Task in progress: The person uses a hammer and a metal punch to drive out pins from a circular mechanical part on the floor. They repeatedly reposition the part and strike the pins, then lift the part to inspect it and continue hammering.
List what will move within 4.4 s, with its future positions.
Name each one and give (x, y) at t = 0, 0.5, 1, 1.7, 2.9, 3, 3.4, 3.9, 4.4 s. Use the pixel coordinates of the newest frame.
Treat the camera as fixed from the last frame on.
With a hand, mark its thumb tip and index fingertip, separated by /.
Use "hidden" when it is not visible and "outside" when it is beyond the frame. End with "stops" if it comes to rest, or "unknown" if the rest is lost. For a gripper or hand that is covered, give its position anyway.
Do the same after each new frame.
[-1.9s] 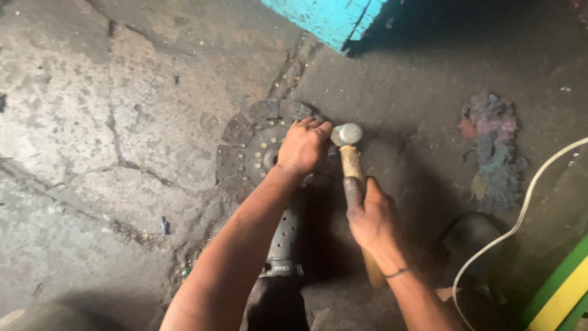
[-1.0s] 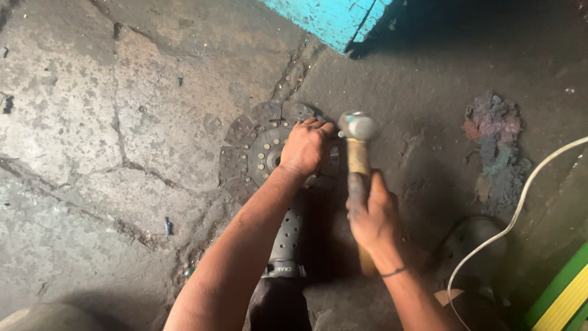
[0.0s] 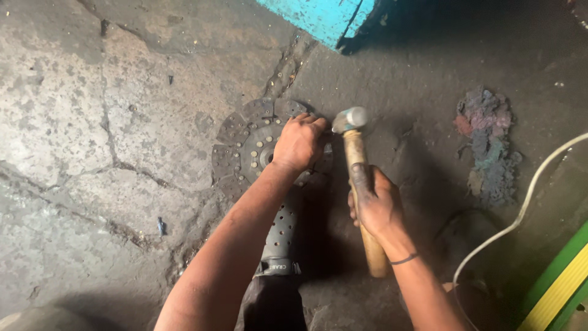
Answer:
wooden-handled hammer: (360, 179) (381, 180) (370, 175) stops
round clutch disc: (272, 157) (285, 146) (272, 141) stops
metal punch: (335, 128) (335, 124) (333, 123) (337, 122) (332, 113) (327, 113) (336, 122) (331, 126) (343, 121)
left hand: (326, 139)/(324, 129) (325, 153)/(308, 94) (325, 153)/(311, 90) (325, 149)/(317, 91) (319, 155)/(318, 100) (309, 144)/(320, 95) (321, 156)/(318, 99) (313, 149)/(323, 96) (320, 150)/(323, 101)
right hand: (357, 170)/(353, 186) (371, 166)/(392, 156) (331, 120)/(331, 112) (348, 120)/(342, 117) (336, 93)/(337, 104) (327, 106)/(330, 111) (342, 110)/(338, 115) (335, 127)/(338, 129) (352, 123)/(348, 114)

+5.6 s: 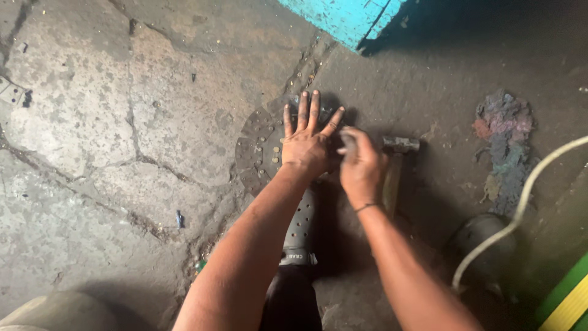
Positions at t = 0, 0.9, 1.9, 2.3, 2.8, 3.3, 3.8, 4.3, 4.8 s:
round clutch disc: (295, 153) (307, 152) (304, 156) (306, 154) (305, 153) (304, 154) (307, 147) hidden hidden
metal punch: (346, 143) (377, 158) (364, 172) (366, 151) (356, 146) (360, 138) (371, 128) hidden hidden
small black punch holder: hidden hidden (254, 120) (257, 119) (257, 117) (257, 118) (261, 118) (337, 135) outside
left hand: (342, 158)/(343, 106) (337, 147)/(340, 96) (268, 117)/(253, 124) (269, 116)/(253, 122) (270, 115)/(252, 120) (270, 116)/(252, 121) (277, 115)/(253, 112) (336, 149)/(322, 124) outside
right hand: (355, 136)/(352, 132) (380, 152)/(370, 156) (356, 169)/(358, 165) (372, 151)/(370, 145) (370, 134)/(366, 137) (367, 136)/(365, 133) (371, 132)/(374, 125) (407, 98)/(410, 93) outside

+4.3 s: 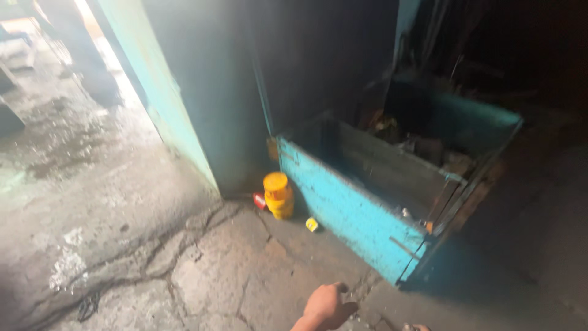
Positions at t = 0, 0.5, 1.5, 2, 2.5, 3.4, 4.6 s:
metal punch: hidden hidden hidden (508, 276) (477, 245) (445, 240) (459, 256)
small black punch holder: (358, 291) (503, 315) (516, 310) (499, 284) (472, 256) (436, 253) (448, 256)
left hand: (354, 308)/(343, 290) outside/(490, 311) outside/(497, 310) (520, 301)/(489, 277) (485, 262)/(477, 241) (464, 249)/(446, 237) (481, 270)/(459, 258)
right hand: (398, 284)/(400, 282) (502, 290)/(497, 286) (518, 290)/(520, 285) (527, 306)/(549, 287) (562, 324)/outside outside outside

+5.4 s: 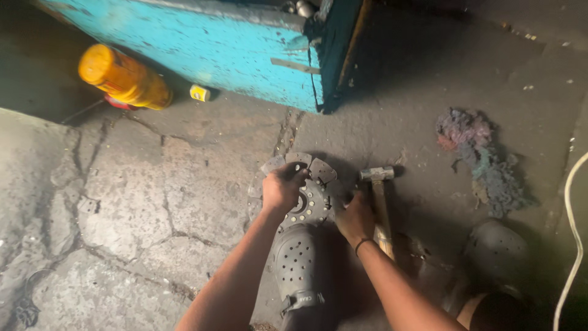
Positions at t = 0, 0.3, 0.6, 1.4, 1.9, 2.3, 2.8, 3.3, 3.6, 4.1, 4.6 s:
wooden-handled hammer: (381, 213) (381, 213) (381, 213) (381, 213) (381, 213) (381, 213) (373, 214) (373, 216) (361, 208) (347, 213) (346, 219)
round clutch disc: (297, 198) (293, 199) (292, 202) (290, 202) (290, 202) (288, 203) stops
metal punch: (298, 168) (300, 164) (303, 163) (307, 165) (308, 165) (318, 167) (314, 166) (316, 168) (318, 172) hidden hidden
small black punch holder: (290, 171) (294, 168) (298, 168) (302, 169) (303, 169) hidden hidden hidden hidden hidden hidden
left hand: (306, 171)/(303, 166) (310, 168)/(306, 163) (312, 166)/(306, 159) (314, 168)/(312, 166) (313, 169)/(311, 169) (321, 173)/(316, 168) (314, 173)/(311, 168) (312, 178)/(314, 172) (320, 177)/(314, 173) (320, 178)/(315, 174) (323, 182)/(318, 174)
right hand: (333, 200)/(352, 195) (328, 195)/(346, 193) (329, 198)/(348, 195) (329, 198)/(350, 196) (333, 202)/(349, 197) (343, 203)/(349, 196) (354, 211)/(374, 197) (363, 217)/(380, 206) (354, 196)/(357, 201) (334, 197)/(342, 201) (333, 205)/(344, 213)

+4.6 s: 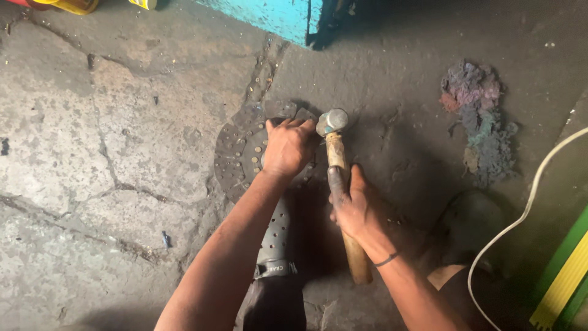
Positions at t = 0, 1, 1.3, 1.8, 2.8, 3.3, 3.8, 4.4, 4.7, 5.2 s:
wooden-handled hammer: (342, 184) (358, 214) (349, 204) (341, 186) (441, 153) (366, 165) (367, 159) (354, 150) (344, 190) (343, 191)
metal punch: hidden (300, 120) (301, 120) (310, 130) (312, 128) (312, 128) (316, 128) (316, 130) (317, 132) (318, 135)
left hand: (319, 138)/(314, 127) (308, 130)/(303, 127) (309, 133)/(300, 127) (305, 137)/(302, 127) (311, 135)/(305, 128) (305, 134)/(309, 121) (304, 133)/(307, 123) (312, 136)/(309, 128) (313, 136)/(312, 128) (308, 137)/(312, 128)
right hand: (331, 170)/(340, 176) (356, 193)/(362, 195) (343, 181)/(346, 183) (332, 179)/(339, 185) (386, 198)/(373, 169) (367, 170)/(362, 168) (364, 159)/(366, 165) (356, 158)/(353, 153) (343, 173)/(351, 175) (341, 174)/(347, 177)

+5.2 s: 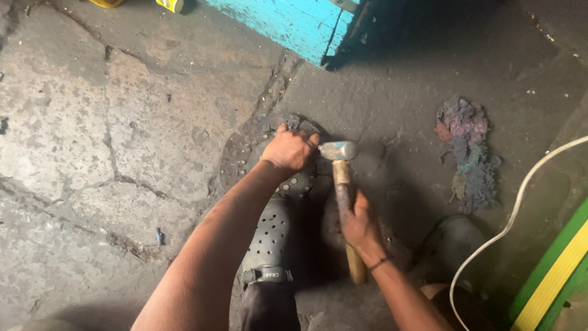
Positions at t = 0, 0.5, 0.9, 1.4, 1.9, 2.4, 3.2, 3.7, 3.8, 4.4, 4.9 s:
wooden-handled hammer: (345, 202) (344, 205) (373, 197) (364, 194) stops
round clutch disc: (276, 168) (276, 168) (282, 158) (281, 155) (276, 153) (276, 155) (275, 150) (274, 157) (264, 162) (258, 137) (262, 132)
metal punch: (321, 148) (322, 151) (328, 144) (332, 132) (313, 146) (317, 148) (338, 155) (343, 165) stops
small black punch holder: hidden hidden (233, 101) (258, 114) (264, 98) (289, 105) (285, 99) (275, 101) (264, 102) (211, 126) (175, 143)
left hand: (308, 149)/(312, 141) (317, 155)/(314, 142) (261, 115)/(238, 101) (276, 120)/(250, 116) (275, 123)/(262, 96) (296, 127)/(287, 108) (299, 123)/(277, 97) (287, 114)/(281, 106) (278, 114)/(272, 108) (279, 194)/(280, 188) (193, 125)/(187, 138)
right hand: (342, 187)/(345, 191) (340, 197)/(352, 198) (357, 180)/(376, 172) (339, 134)/(337, 129) (303, 153)/(301, 153) (318, 153)/(327, 160) (337, 170)/(338, 186) (348, 180)/(364, 172) (348, 182)/(365, 173) (352, 188)/(364, 178) (355, 190)/(384, 178)

